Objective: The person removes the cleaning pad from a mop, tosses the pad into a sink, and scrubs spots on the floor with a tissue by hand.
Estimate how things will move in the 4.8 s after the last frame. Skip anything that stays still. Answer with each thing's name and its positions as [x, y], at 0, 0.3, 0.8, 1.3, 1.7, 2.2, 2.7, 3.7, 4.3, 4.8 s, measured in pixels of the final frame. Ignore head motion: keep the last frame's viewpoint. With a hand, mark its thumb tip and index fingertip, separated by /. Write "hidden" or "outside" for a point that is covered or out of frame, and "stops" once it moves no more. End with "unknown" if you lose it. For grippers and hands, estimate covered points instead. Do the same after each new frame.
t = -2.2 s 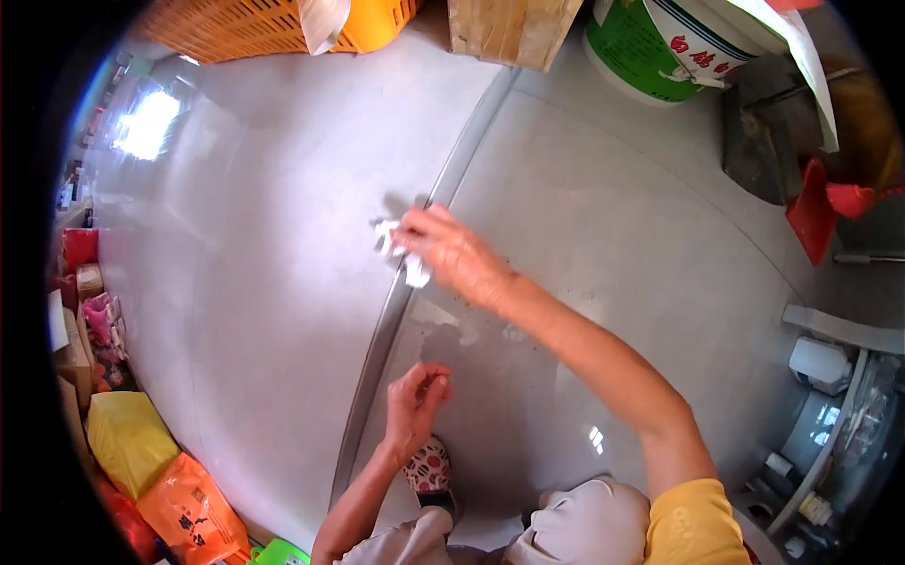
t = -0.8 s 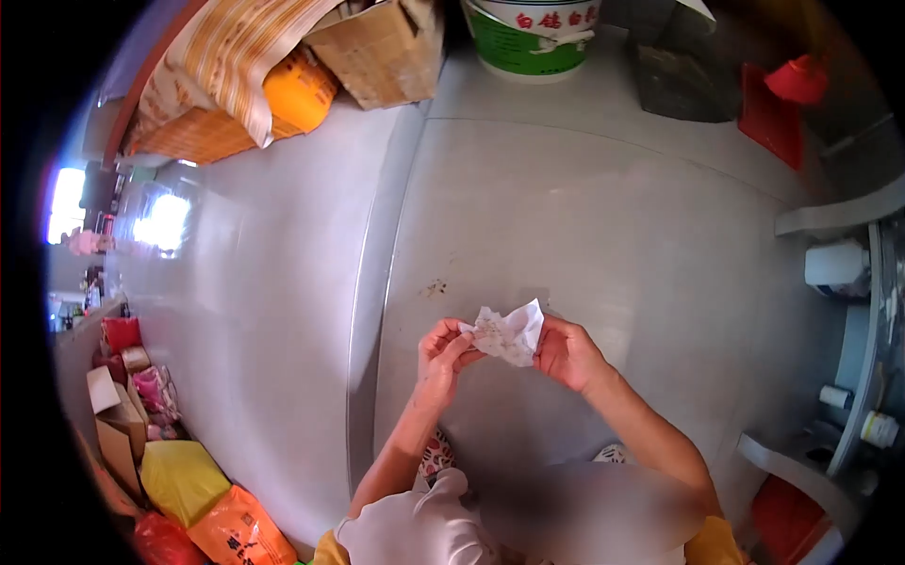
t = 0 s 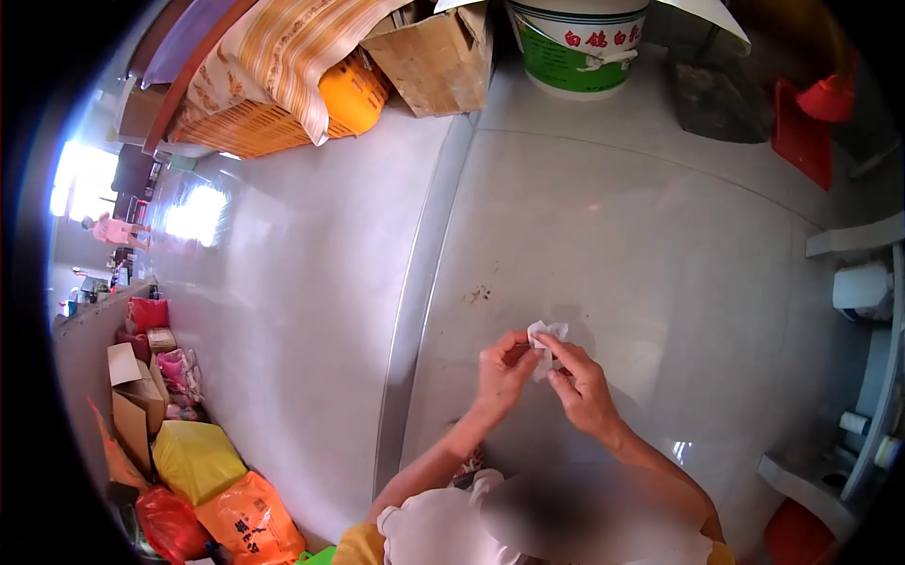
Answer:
crumpled white tissue: [546, 343] [454, 293] [329, 166] [400, 145] [453, 199] [322, 267] [464, 309] [473, 325] [306, 468] [401, 355]
left hand: [537, 350]/[538, 339] [438, 292]/[443, 290] [323, 169]/[324, 167] [388, 147]/[390, 150] [438, 206]/[447, 203] [319, 268]/[321, 267] [452, 312]/[454, 308] [465, 331]/[468, 326] [307, 472]/[308, 473] [397, 361]/[396, 365]
right hand: [555, 371]/[548, 334] [581, 358]/[580, 326] [607, 385]/[604, 371] [601, 381]/[594, 371] [609, 387]/[603, 377] [609, 392]/[603, 383] [601, 394]/[593, 385] [604, 411]/[596, 403] [589, 406]/[581, 398] [581, 406]/[571, 398]

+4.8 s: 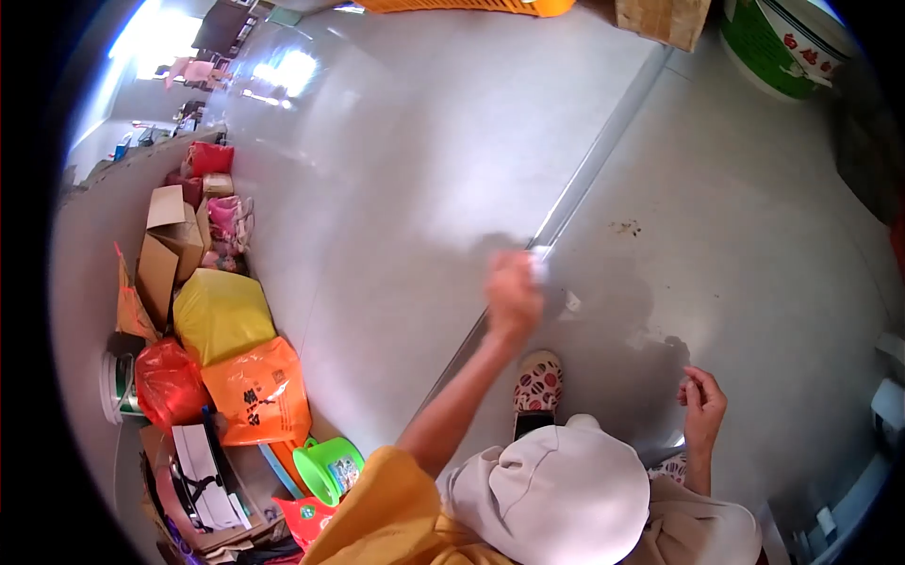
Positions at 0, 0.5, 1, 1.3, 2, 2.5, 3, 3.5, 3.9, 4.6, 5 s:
crumpled white tissue: [540, 263] [390, 279] [313, 299] [319, 291] [536, 271] [643, 264] [676, 306] [681, 300] [693, 313] [693, 318] [713, 314]
left hand: [534, 268]/[530, 272] [390, 285]/[390, 284] [314, 302]/[314, 302] [316, 295]/[317, 291] [520, 270]/[527, 267] [644, 267]/[648, 258] [661, 302]/[665, 293] [635, 291]/[637, 285] [645, 295]/[650, 289] [625, 323]/[626, 303] [574, 385]/[575, 375]
right hand: [691, 383]/[686, 372] [720, 397]/[717, 384] [765, 329]/[762, 319] [777, 346]/[772, 331] [724, 345]/[716, 333] [716, 362]/[713, 351] [688, 294]/[687, 291] [720, 311]/[717, 304] [737, 325]/[736, 311] [687, 334]/[714, 313] [700, 343]/[707, 317]

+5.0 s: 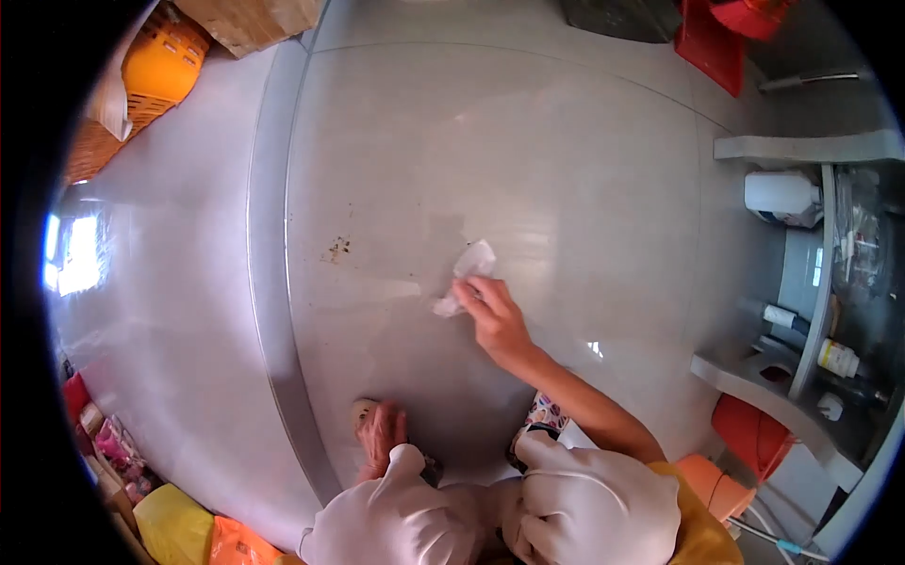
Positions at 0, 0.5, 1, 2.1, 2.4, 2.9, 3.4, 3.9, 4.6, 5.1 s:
crumpled white tissue: [468, 274] [554, 239] [423, 230] [592, 96] [496, 44] [390, 144] [314, 234] [287, 208] [281, 248] [278, 281]
right hand: [476, 308]/[461, 283] [546, 264]/[556, 233] [435, 240]/[418, 207] [591, 104]/[591, 81] [494, 71]/[490, 58] [410, 149]/[390, 133] [336, 234]/[321, 223] [293, 211]/[289, 201] [301, 296]/[298, 293] [297, 267]/[292, 264]

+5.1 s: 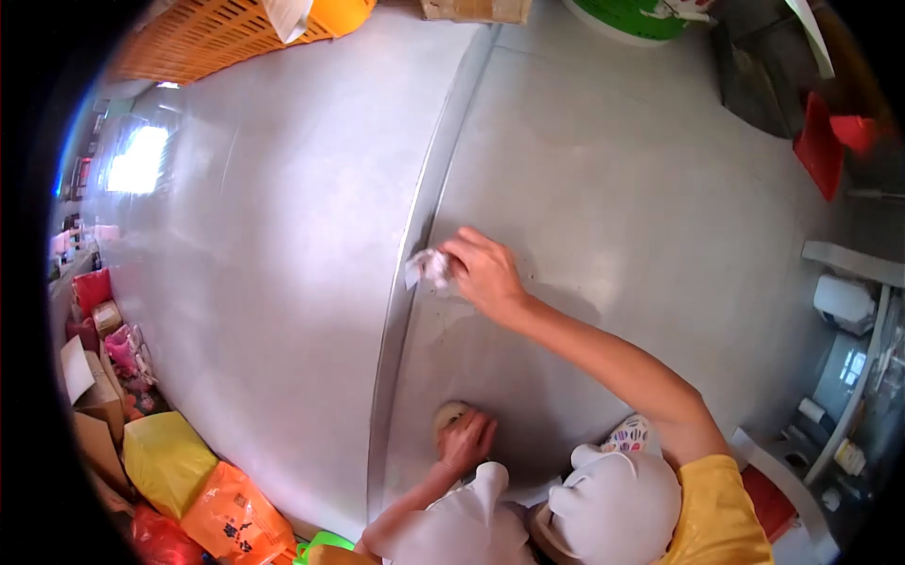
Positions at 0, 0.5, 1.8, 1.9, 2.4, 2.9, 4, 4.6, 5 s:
crumpled white tissue: [428, 268] [416, 327] hidden hidden hidden hidden [537, 321] [503, 281] [472, 282]
right hand: [455, 261]/[451, 257] [422, 325]/[425, 318] [440, 332]/[441, 329] [450, 309]/[450, 304] [461, 315]/[460, 310] [518, 359]/[520, 357] [556, 325]/[546, 322] [513, 297]/[509, 293] [491, 362]/[491, 359]

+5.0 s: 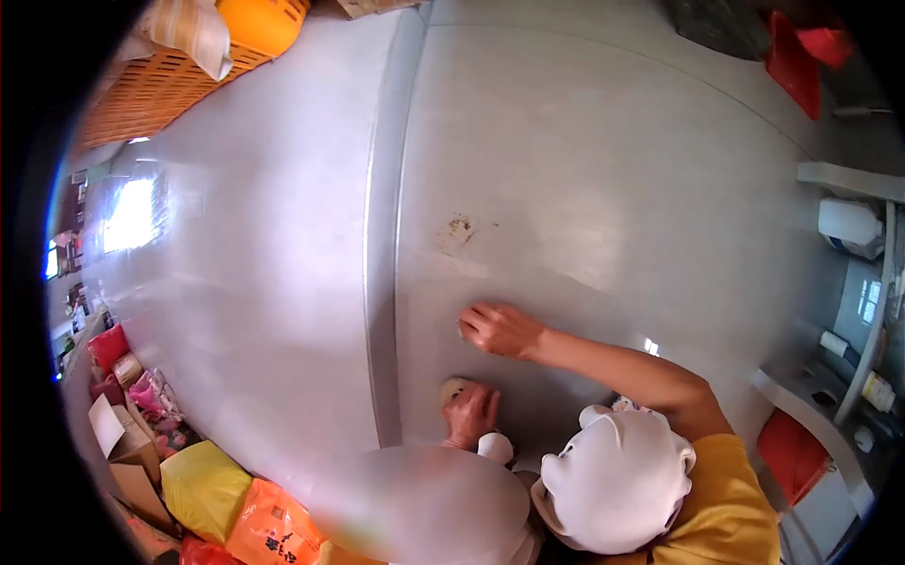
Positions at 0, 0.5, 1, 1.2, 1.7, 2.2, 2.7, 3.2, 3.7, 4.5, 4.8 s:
crumpled white tissue: [442, 256] [408, 265] [415, 260] [418, 258] [481, 238] [542, 295] [560, 286] [529, 274] [452, 204] [437, 192] [446, 208]
left hand: [496, 394]/[491, 392] [493, 394]/[486, 394] [496, 394]/[490, 398] [494, 394]/[489, 392] [419, 300]/[419, 275] [530, 289]/[529, 282] [549, 291]/[545, 280] [488, 282]/[489, 281] [397, 217]/[401, 218] [415, 231]/[425, 190] [427, 247]/[432, 213]
right hand: [478, 333]/[478, 329] [419, 267]/[414, 261] [414, 266]/[409, 265] [428, 249]/[421, 252] [493, 240]/[474, 229] [562, 279]/[551, 276] [566, 284]/[565, 270] [576, 272]/[568, 270] [508, 181]/[503, 173] [480, 184]/[450, 173] [479, 213]/[464, 195]

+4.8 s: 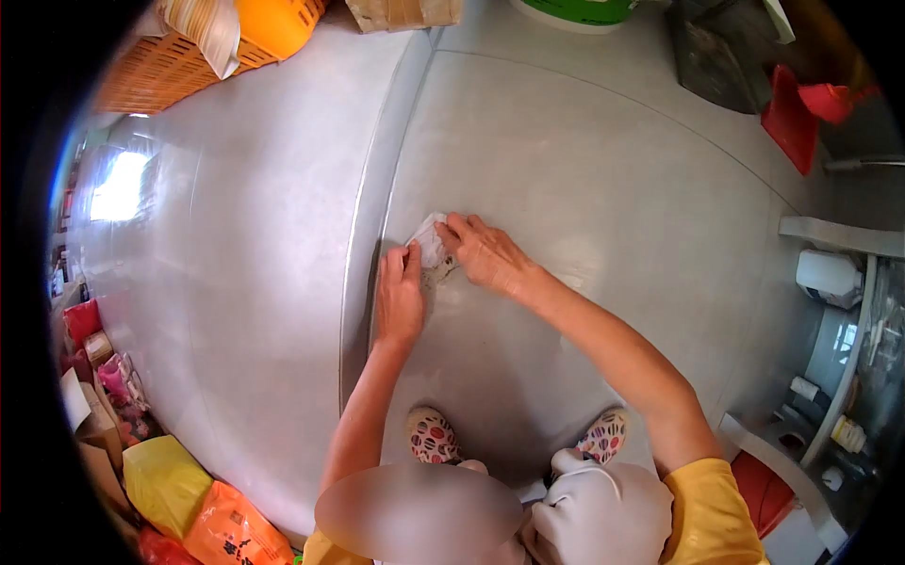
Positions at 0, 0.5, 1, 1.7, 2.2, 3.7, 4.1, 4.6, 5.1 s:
crumpled white tissue: [430, 240] [440, 278] [433, 289] [433, 304] [486, 325] [506, 317] [548, 191] [464, 271] [433, 300]
left hand: [407, 277]/[415, 244] [429, 309]/[430, 287] [424, 321]/[410, 303] [404, 360]/[401, 348] [463, 349]/[467, 333] [462, 364]/[457, 347] [435, 367]/[430, 354] [412, 352]/[410, 344] [401, 354]/[401, 348]
right hand: [462, 249]/[449, 229] [452, 301]/[446, 272] [431, 306]/[438, 300] [451, 322]/[441, 310] [496, 321]/[477, 311] [512, 328]/[513, 307] [555, 201]/[553, 187] [478, 287]/[460, 275] [447, 312]/[441, 307]

